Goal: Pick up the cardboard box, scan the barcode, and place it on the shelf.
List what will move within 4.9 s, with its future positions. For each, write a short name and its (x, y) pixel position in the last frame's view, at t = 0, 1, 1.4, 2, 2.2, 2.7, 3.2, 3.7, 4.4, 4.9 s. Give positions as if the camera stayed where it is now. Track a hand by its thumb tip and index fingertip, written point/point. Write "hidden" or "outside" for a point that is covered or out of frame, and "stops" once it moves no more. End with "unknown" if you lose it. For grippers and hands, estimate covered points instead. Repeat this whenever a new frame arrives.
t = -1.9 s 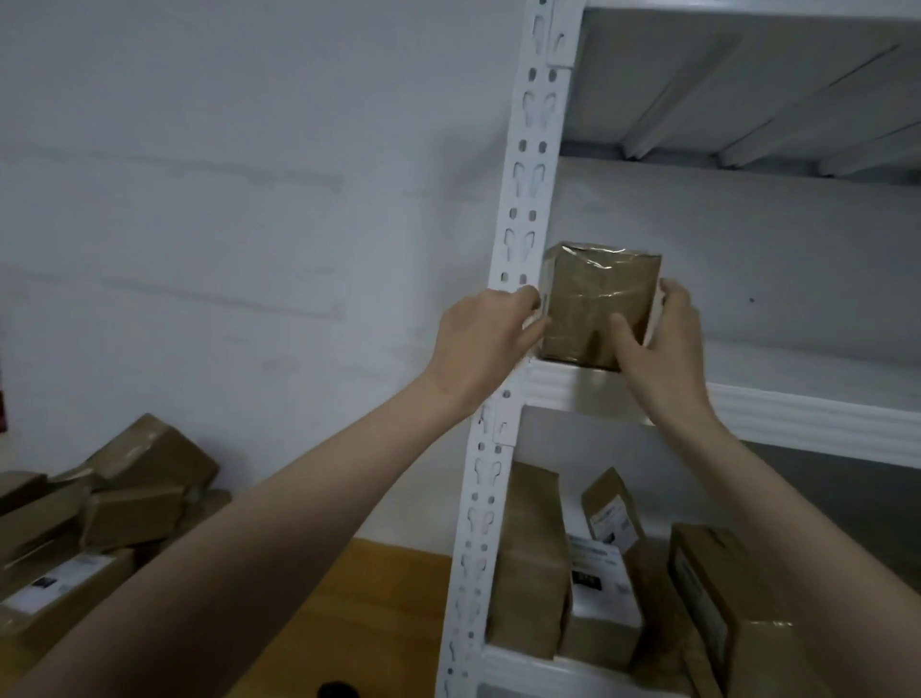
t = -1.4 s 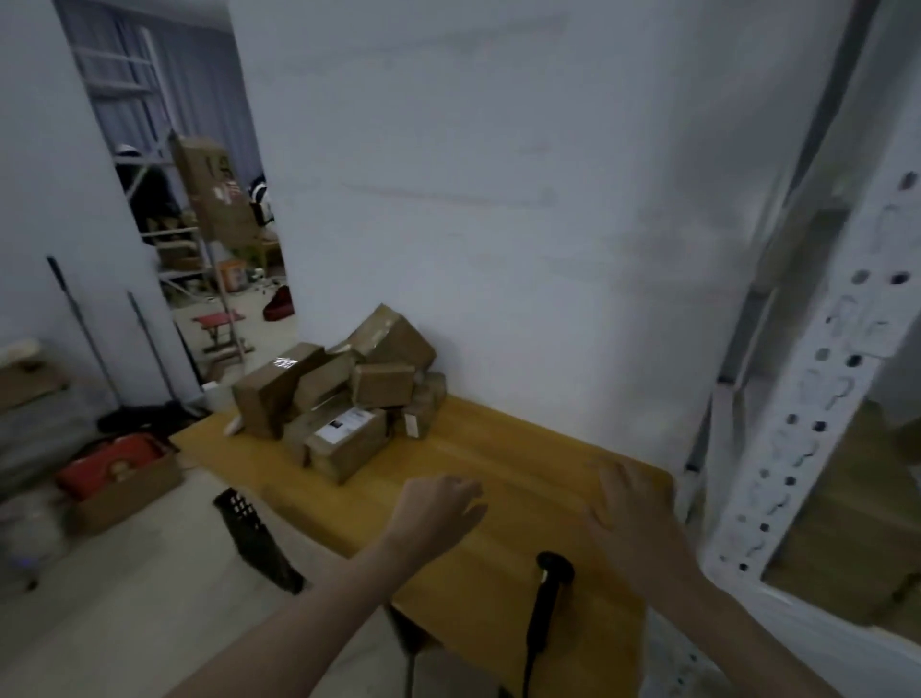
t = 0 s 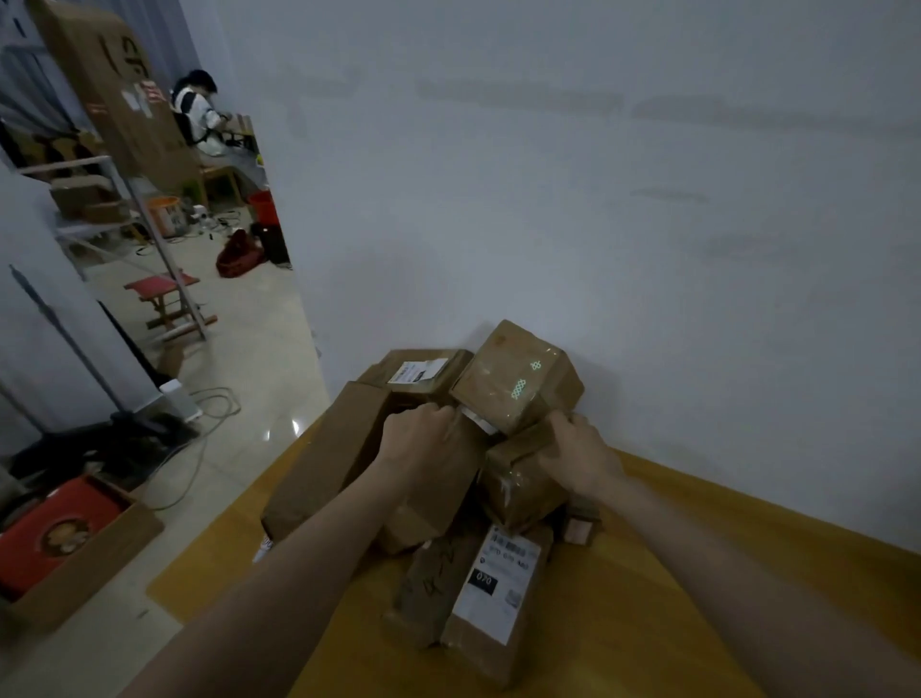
large cardboard box labeled 220: (518, 377) (593, 386) (773, 614) outside outside outside outside outside outside outside
left hand: (460, 420)/(447, 426) (608, 390)/(614, 350) (710, 637)/(721, 535) outside outside outside outside outside outside outside
right hand: (533, 451)/(545, 432) (669, 386)/(663, 416) (745, 611)/(803, 597) outside outside outside outside outside outside outside

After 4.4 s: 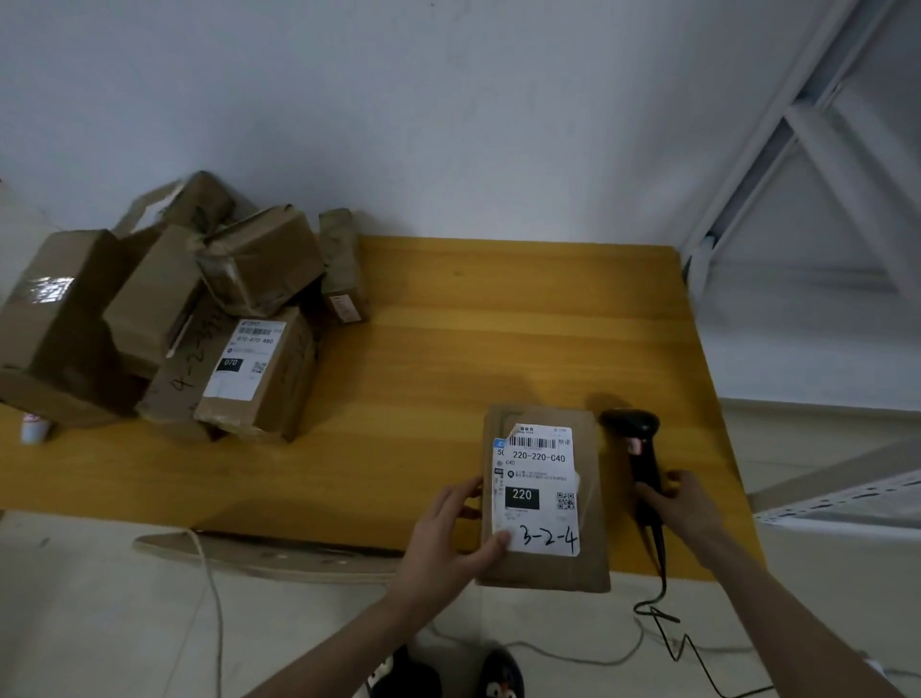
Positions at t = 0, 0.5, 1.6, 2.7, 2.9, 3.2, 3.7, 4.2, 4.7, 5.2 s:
large cardboard box labeled 220: (545, 496) (545, 498) (538, 499) (542, 499) (482, 498) (290, 509) hidden hidden hidden hidden
black handheld barcode scanner: (640, 458) (681, 478) (616, 508) (631, 498) stops
left hand: (512, 531)/(483, 471) (511, 530)/(485, 467) (507, 527)/(487, 470) (507, 527)/(488, 461) (462, 529)/(463, 488) (239, 568)/(268, 500) unknown
right hand: (635, 486)/(665, 479) (661, 491)/(664, 488) (588, 521)/(592, 517) (575, 468)/(584, 470) (497, 496)/(531, 459) (302, 551)/(364, 477) unknown

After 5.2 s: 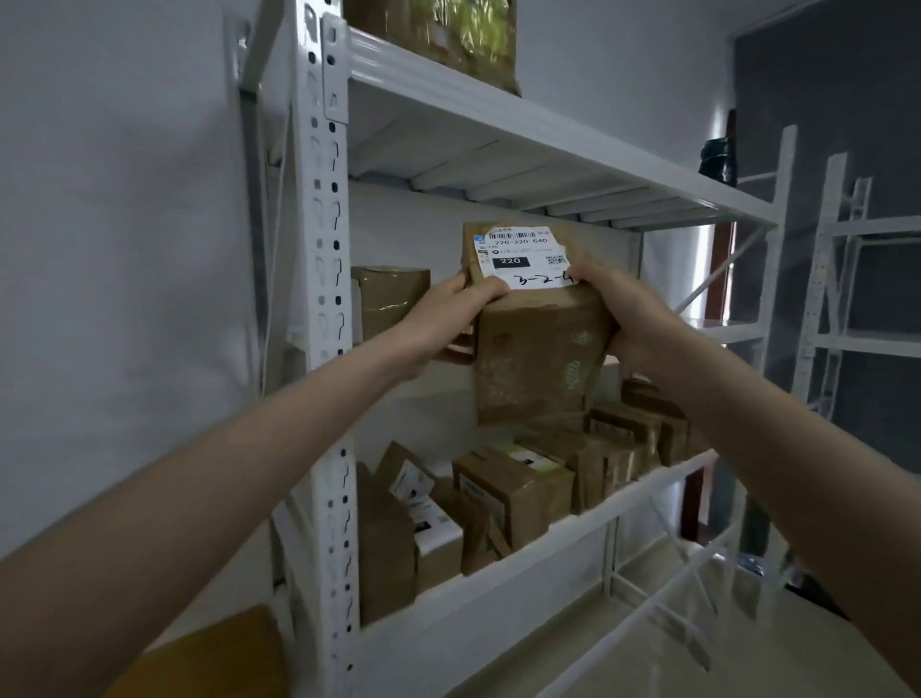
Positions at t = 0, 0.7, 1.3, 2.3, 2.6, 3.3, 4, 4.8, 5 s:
large cardboard box labeled 220: (537, 319) (475, 301) (473, 300) (470, 301) (494, 300) hidden hidden hidden hidden
left hand: (508, 278)/(510, 284) (453, 237)/(451, 249) (450, 222)/(436, 252) (435, 248)/(418, 239) (347, 432)/(333, 412) unknown
right hand: (562, 273)/(555, 276) (483, 252)/(491, 263) (479, 237)/(477, 265) (487, 256)/(494, 252) (384, 394)/(381, 353) outside outside outside outside

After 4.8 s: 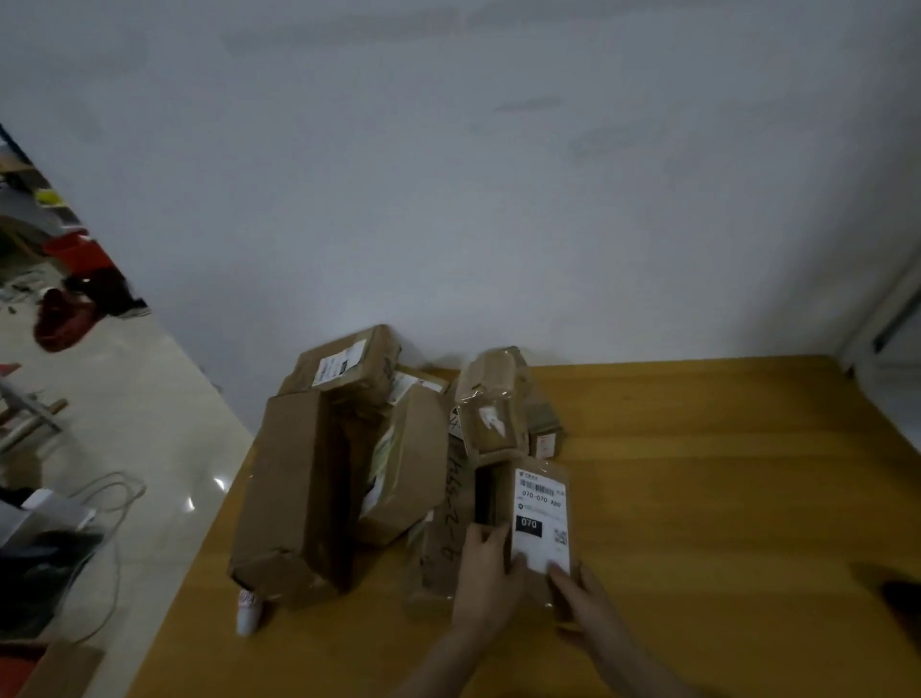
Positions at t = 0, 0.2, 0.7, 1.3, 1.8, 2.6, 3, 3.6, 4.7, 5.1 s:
cardboard box labeled 070: (532, 530) (602, 540) (893, 513) outside outside outside outside outside outside outside
black handheld barcode scanner: (904, 604) (904, 604) (904, 604) (904, 604) outside outside outside outside outside outside
left hand: (519, 543)/(517, 517) (585, 563)/(585, 530) (854, 567)/(819, 506) outside outside outside/(883, 500) outside/(898, 459) outside/(902, 472) outside/(911, 493) outside
right hand: (544, 563)/(551, 558) (610, 582)/(623, 574) outside outside outside outside outside outside outside outside

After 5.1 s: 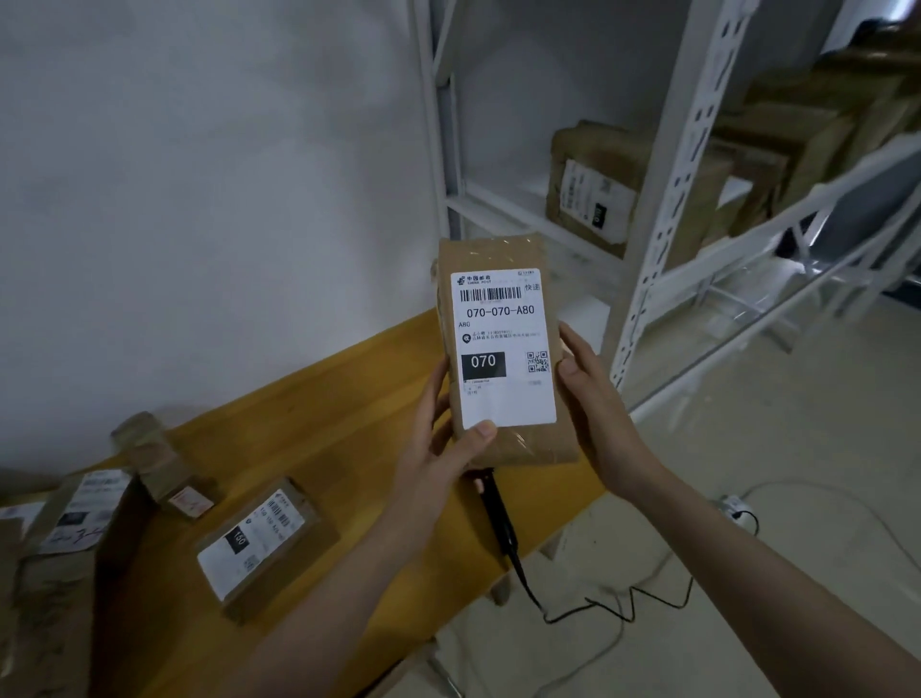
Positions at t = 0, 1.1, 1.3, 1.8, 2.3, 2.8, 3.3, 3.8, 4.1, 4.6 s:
cardboard box labeled 070: (504, 350) outside outside outside outside outside outside hidden hidden hidden
left hand: (497, 426)/(451, 356) outside outside outside outside outside (769, 114)/(741, 144) (519, 634)/(456, 643) outside (237, 552)/(197, 531)
right hand: (556, 357)/(545, 318) outside outside outside outside outside outside (504, 465)/(472, 449) (400, 571)/(345, 537) (305, 551)/(292, 478)

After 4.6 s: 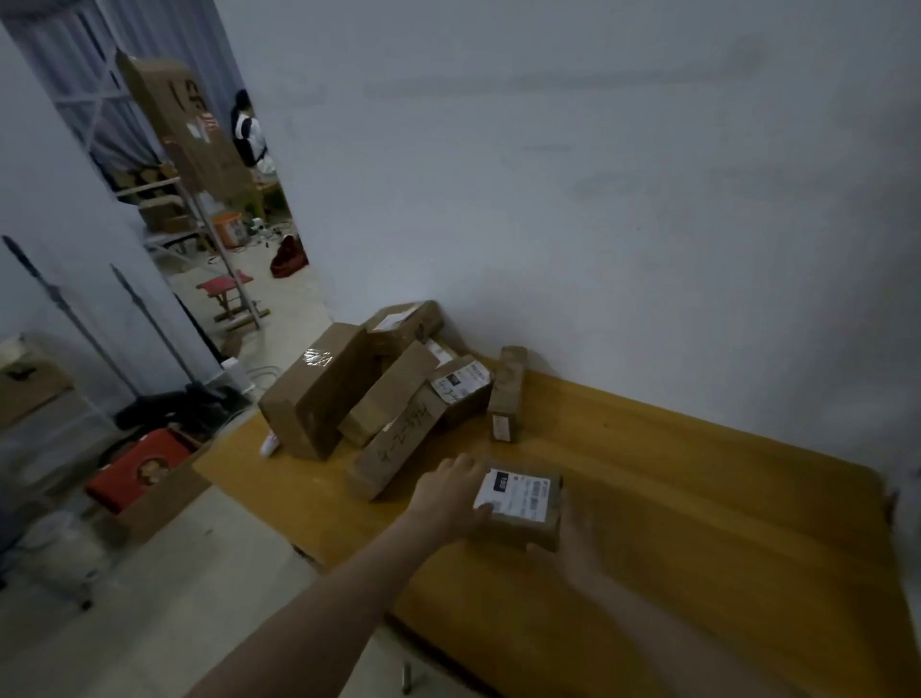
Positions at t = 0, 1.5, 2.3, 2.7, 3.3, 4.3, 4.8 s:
small cardboard box labeled 150: (518, 507) (562, 500) (661, 559) (689, 565) (743, 582) (675, 616) outside
left hand: (494, 499)/(488, 459) (531, 469)/(539, 423) (634, 545)/(643, 470) (677, 576)/(670, 487) (761, 628)/(731, 513) (693, 697)/(649, 547) outside
right hand: (526, 544)/(563, 486) (564, 473)/(598, 457) outside (803, 683)/(802, 697) outside outside unknown

